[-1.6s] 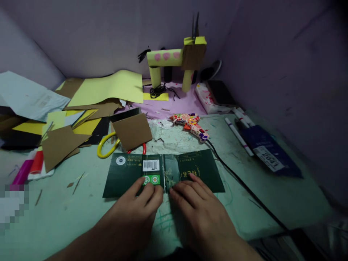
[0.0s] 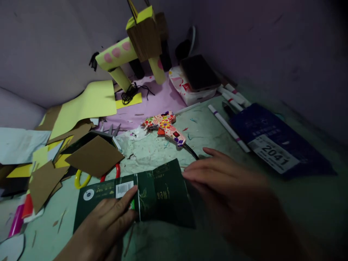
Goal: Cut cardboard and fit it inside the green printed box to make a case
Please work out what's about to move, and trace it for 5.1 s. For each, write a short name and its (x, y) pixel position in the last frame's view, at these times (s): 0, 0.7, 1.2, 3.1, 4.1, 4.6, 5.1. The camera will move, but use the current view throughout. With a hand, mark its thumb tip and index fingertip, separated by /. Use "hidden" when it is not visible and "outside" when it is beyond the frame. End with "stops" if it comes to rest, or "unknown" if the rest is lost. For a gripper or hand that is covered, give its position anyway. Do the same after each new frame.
left hand: (113, 229)/(144, 209) (118, 229)/(138, 218) (116, 237)/(136, 223) (116, 240)/(135, 225) (117, 237)/(136, 224) (117, 239)/(136, 224) (117, 239)/(135, 227)
right hand: (196, 179)/(183, 184) (193, 177)/(183, 177) (190, 157)/(186, 151) unknown

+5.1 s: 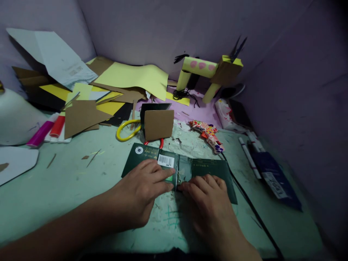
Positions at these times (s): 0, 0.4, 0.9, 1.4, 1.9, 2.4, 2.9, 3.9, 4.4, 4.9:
left hand: (152, 195)/(173, 190) (151, 194)/(174, 190) (151, 195)/(173, 190) (152, 195)/(173, 189) (150, 193)/(173, 189) (169, 173)/(170, 176) (158, 165)/(167, 167) (122, 222)/(117, 230) unknown
right hand: (191, 199)/(178, 191) (199, 187)/(186, 182) (191, 196)/(177, 188) (195, 219)/(180, 208) (216, 192)/(207, 188) unknown

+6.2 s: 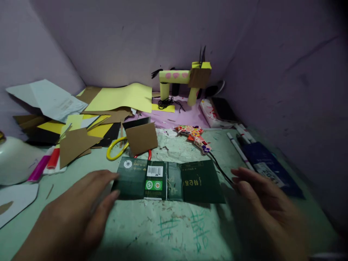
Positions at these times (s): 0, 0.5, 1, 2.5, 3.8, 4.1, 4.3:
green printed cardboard box piece with brown backing: (166, 181) (167, 181) (166, 181) (164, 178) (164, 180) (160, 180) (161, 174)
right hand: (240, 180)/(235, 170) (219, 189)/(222, 166) (188, 192)/(195, 159) (174, 204)/(172, 174) (211, 178)/(209, 164) (208, 171)/(202, 157) (206, 171)/(203, 151)

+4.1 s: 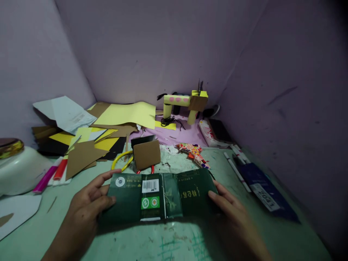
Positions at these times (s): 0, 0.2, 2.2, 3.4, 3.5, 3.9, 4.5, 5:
green printed cardboard box piece with brown backing: (164, 196) (164, 190) (174, 205) (175, 201) (174, 202) (175, 204) (181, 206) (188, 210)
left hand: (122, 195)/(120, 171) (124, 192)/(119, 169) (164, 207)/(161, 195) (162, 198)/(162, 206) (162, 205)/(163, 213) (163, 218)/(168, 222) (168, 201)/(169, 189) (180, 206)/(177, 212)
right hand: (208, 189)/(203, 175) (208, 189)/(204, 170) (195, 201)/(184, 180) (181, 202)/(178, 181) (179, 207)/(177, 180) (186, 221)/(177, 183) (188, 203)/(186, 179) (195, 202)/(184, 186)

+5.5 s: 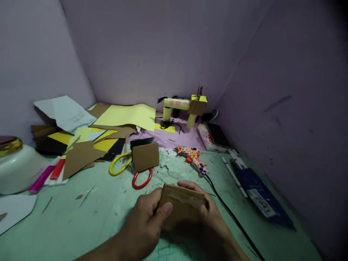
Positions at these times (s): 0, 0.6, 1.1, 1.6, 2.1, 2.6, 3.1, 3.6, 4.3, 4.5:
green printed cardboard box piece with brown backing: (182, 210) (185, 206) (185, 205) (188, 202) (183, 203) (175, 193) (175, 189) (171, 204) (174, 222) (172, 223)
left hand: (173, 203)/(173, 210) (182, 231)/(179, 217) (170, 218)/(158, 229) (179, 224)/(163, 227) (173, 211)/(164, 214) (163, 195)/(159, 202) (166, 193)/(160, 201) (167, 192)/(167, 194) (172, 197)/(165, 209) (173, 200)/(160, 215)
right hand: (199, 208)/(180, 187) (195, 192)/(184, 192) (194, 194)/(183, 195) (201, 190)/(188, 188) (196, 200)/(187, 194) (191, 204)/(193, 193) (192, 202)/(178, 184) (183, 210)/(176, 209) (184, 197)/(180, 212) (180, 199)/(178, 214)

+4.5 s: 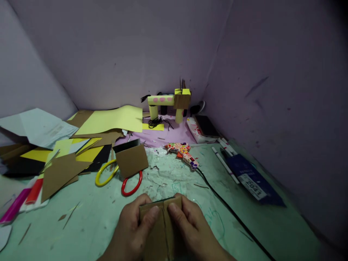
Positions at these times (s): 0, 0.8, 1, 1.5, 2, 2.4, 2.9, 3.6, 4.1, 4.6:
green printed cardboard box piece with brown backing: (163, 228) (163, 233) (163, 229) (164, 229) (164, 229) (164, 230) (166, 225) (161, 228) (155, 235) (143, 221)
left hand: (161, 204)/(151, 221) (160, 209)/(154, 227) (162, 208)/(156, 223) (163, 206)/(157, 220) (162, 208)/(157, 221) (162, 208)/(158, 220) (159, 203)/(158, 205) (148, 200)/(157, 193) (146, 232)/(161, 200) (143, 196)/(150, 182)
right hand: (169, 201)/(170, 217) (165, 206)/(172, 221) (165, 204)/(171, 217) (165, 204)/(171, 215) (166, 206)/(170, 216) (166, 205)/(170, 217) (175, 196)/(179, 211) outside/(155, 202) (166, 205)/(156, 204) (146, 255)/(144, 210)

